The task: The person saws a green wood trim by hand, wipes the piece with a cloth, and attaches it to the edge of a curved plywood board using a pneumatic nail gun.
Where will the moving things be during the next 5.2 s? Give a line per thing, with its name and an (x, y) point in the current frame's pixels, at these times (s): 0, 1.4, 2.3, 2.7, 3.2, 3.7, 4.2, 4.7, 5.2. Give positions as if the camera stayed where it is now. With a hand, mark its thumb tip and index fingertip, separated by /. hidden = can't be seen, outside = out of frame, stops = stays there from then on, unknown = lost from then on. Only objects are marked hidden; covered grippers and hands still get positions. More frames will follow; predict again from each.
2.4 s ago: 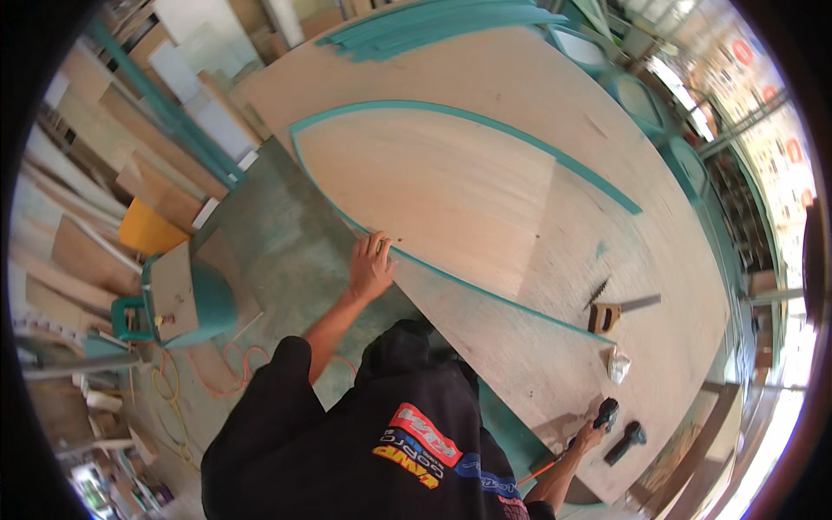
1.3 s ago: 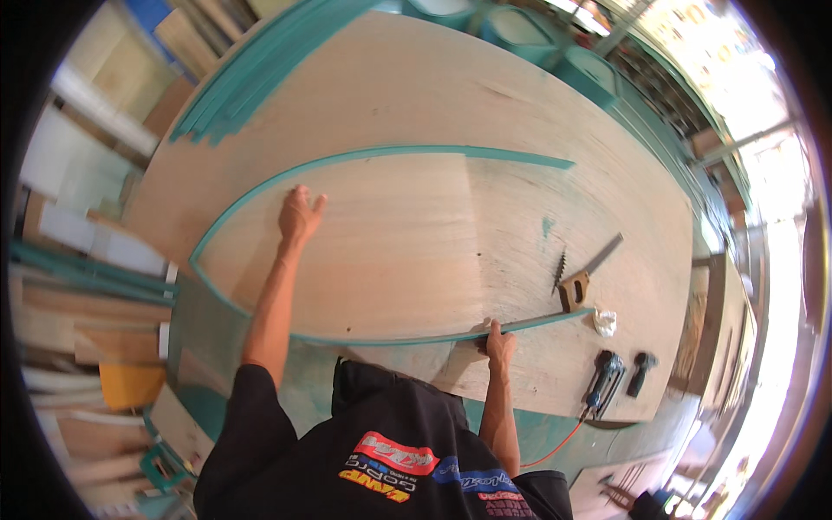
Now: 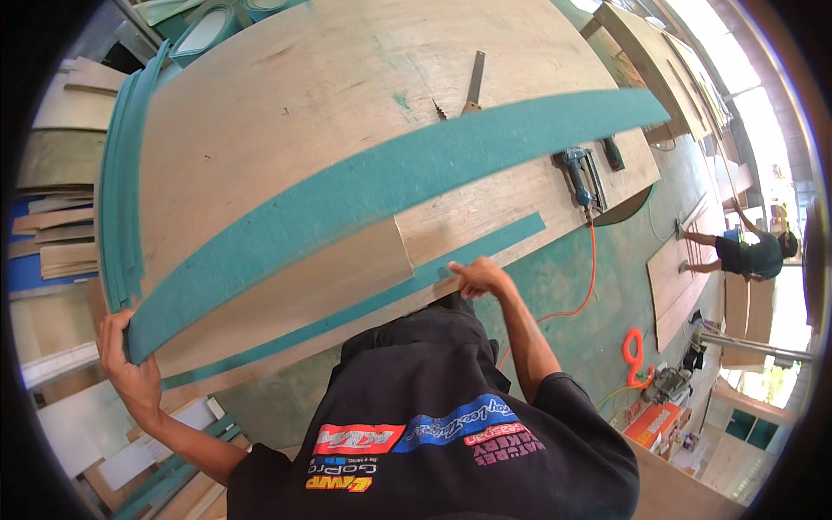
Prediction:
curved plywood board with green trim: (286, 289) (381, 420) (345, 406) (322, 387) (240, 374) (173, 319) (222, 360) (219, 367) (199, 398)
hand saw with wooden handle: (472, 101) (541, 193) (479, 393) (458, 409) (387, 403) (288, 459) (276, 476) (270, 446) (266, 416)
left hand: (140, 330)/(127, 307) (380, 410)/(383, 395) (407, 394)/(452, 392) (377, 392)/(400, 370) (285, 434)/(300, 326) (328, 506)/(323, 429) (332, 476)/(355, 397) (327, 471)/(334, 392) outside/(295, 458)
right hand: (448, 260)/(462, 290) (524, 204)/(531, 204) (460, 373)/(471, 370) (439, 376)/(455, 374) (378, 369)/(395, 366) (311, 420)/(310, 419) (288, 436)/(288, 435) (282, 395)/(282, 402) (285, 384)/(281, 389)

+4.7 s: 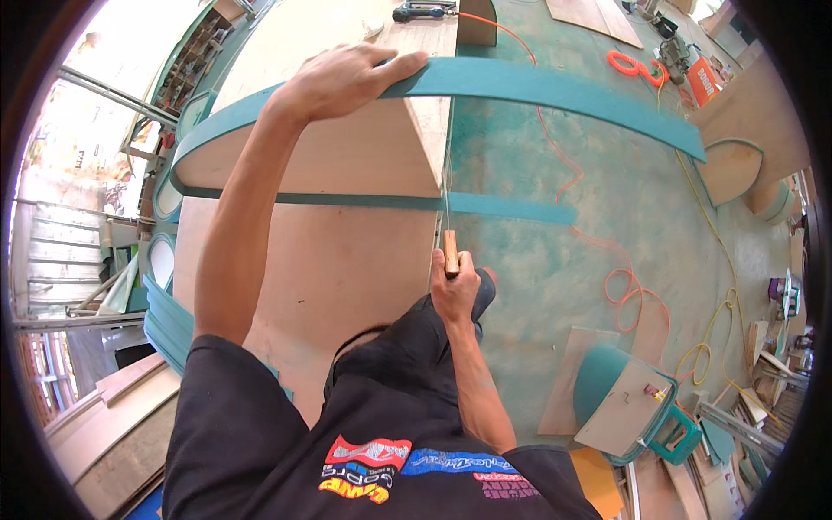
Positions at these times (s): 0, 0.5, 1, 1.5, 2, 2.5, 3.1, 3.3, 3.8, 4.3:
curved plywood board with green trim: (322, 153) (320, 167) (331, 161) (338, 160) (349, 159) (319, 158) (322, 148) (318, 148) (323, 148) (323, 121)
hand saw with wooden handle: (450, 234) (445, 243) (437, 247) (444, 237) (451, 240) (436, 264) (441, 251) (438, 252) (435, 260) (426, 253)
left hand: (421, 65)/(391, 81) (470, 111)/(400, 84) (526, 112)/(421, 89) (494, 152)/(421, 85) (609, 82)/(469, 94) (500, 62)/(397, 90) (471, 42)/(422, 49) (457, 33)/(411, 38) (466, 43)/(412, 36) (369, 27)/(363, 8)
right hand: (437, 253)/(449, 270) (437, 259)/(442, 275) (428, 264)/(434, 283) (437, 251)/(443, 267) (442, 252)/(448, 270) (427, 283)/(435, 300) (431, 267)/(438, 283) (426, 271)/(434, 286) (418, 279)/(427, 295) (408, 272)/(417, 282)

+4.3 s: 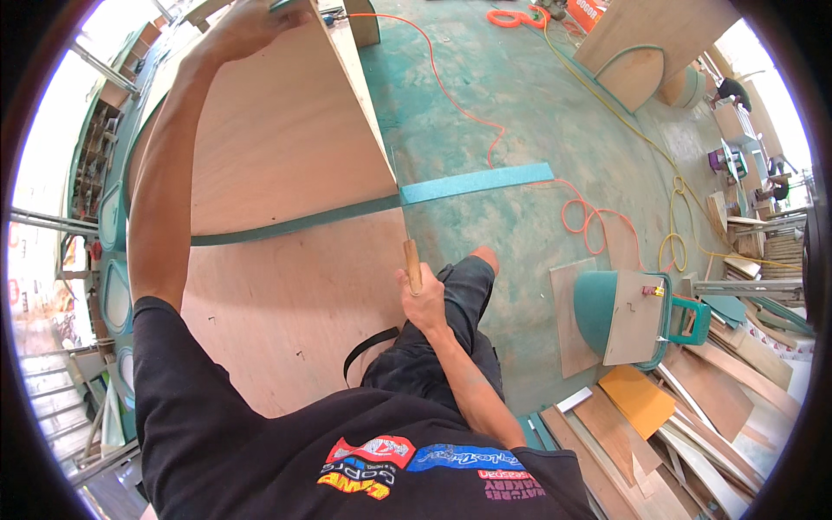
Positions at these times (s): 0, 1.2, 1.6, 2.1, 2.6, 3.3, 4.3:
curved plywood board with green trim: (266, 136) (280, 187) (292, 215) (299, 201) (325, 211) (377, 252) (340, 294)
hand saw with wooden handle: (410, 243) (522, 281) (501, 289) (475, 281) (515, 275) (510, 285) (484, 280)
left hand: (300, 21)/(285, 7) (384, 80)/(362, 75) (388, 113)/(365, 114) (339, 82)/(316, 77) (375, 65)/(315, 53) (448, 124)/(390, 98) (502, 172)/(480, 149)
right hand: (400, 269)/(411, 276) (508, 305)/(509, 307) (490, 322)/(491, 322) (470, 314)/(474, 318) (513, 311)/(513, 311) (510, 312)/(513, 316) (484, 302)/(488, 303)

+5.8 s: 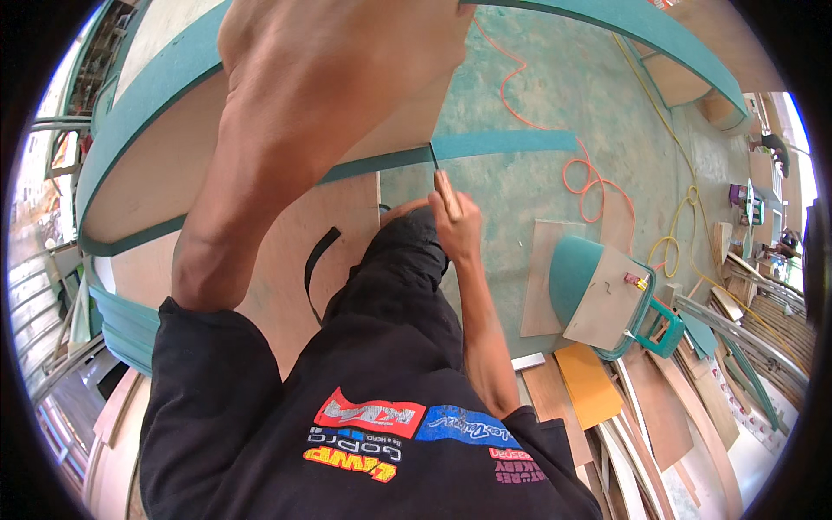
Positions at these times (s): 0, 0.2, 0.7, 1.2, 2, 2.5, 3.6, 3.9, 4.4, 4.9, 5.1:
curved plywood board with green trim: (195, 143) (147, 186) (176, 194) (254, 167) (445, 39) (472, 35) (427, 46) (454, 46) (586, 89) (259, 169) (279, 172)
hand saw with wooden handle: (439, 175) (438, 209) (428, 167) (425, 163) (439, 182) (425, 162) (439, 235) (437, 232) (427, 242) (428, 182) (433, 170)
left hand: outside outside outside (425, 30)/outside (398, 73)/outside (404, 29)/outside (351, 37)/outside (398, 50)/outside (500, 80)/(473, 32) (458, 31)/(435, 2) (451, 5)/outside
right hand: (434, 198)/(439, 189) (432, 233)/(443, 242) (422, 188)/(433, 199) (418, 183)/(429, 192) (428, 201)/(438, 217) (419, 191)/(425, 195) (434, 251)/(439, 262) (427, 249)/(433, 253) (412, 232)/(420, 240) (423, 210)/(433, 211) (429, 197)/(437, 193)

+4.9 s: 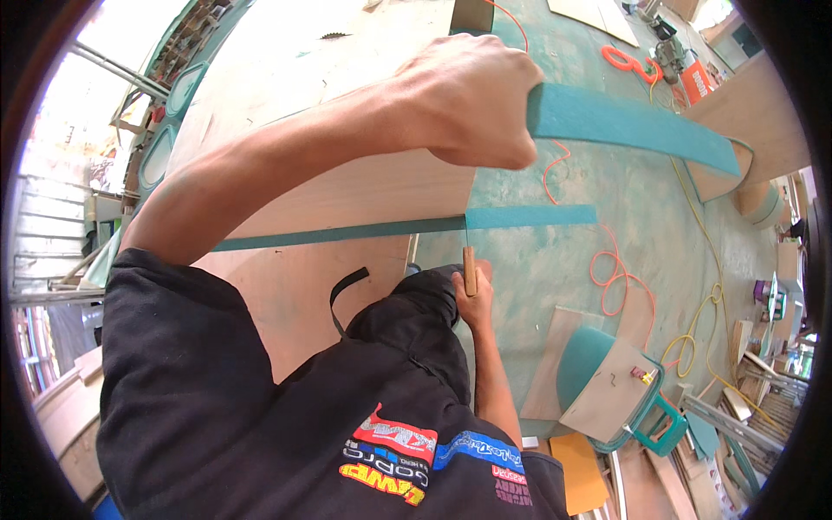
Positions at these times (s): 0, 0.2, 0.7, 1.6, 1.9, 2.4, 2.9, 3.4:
curved plywood board with green trim: (345, 192) (357, 200) (393, 177) (350, 150) (349, 132) (352, 191) (359, 192) (356, 202)
hand saw with wooden handle: (468, 251) (475, 242) (529, 246) (492, 148) (465, 165) (480, 174) (447, 172) (471, 175)
left hand: (498, 133)/(490, 107) (499, 111)/(483, 90) (452, 81)/(427, 55) (324, 46)/(295, 46) (322, 40)/(293, 41) (322, 118)/(300, 119) (334, 116)/(312, 118) (325, 128)/(306, 129)
right hand: (457, 274)/(466, 277) (465, 264)/(473, 263) (525, 274)/(530, 277) (515, 165)/(513, 165) (488, 177)/(491, 178) (495, 183)/(510, 183) (474, 183)/(478, 183) (488, 183)/(498, 183)

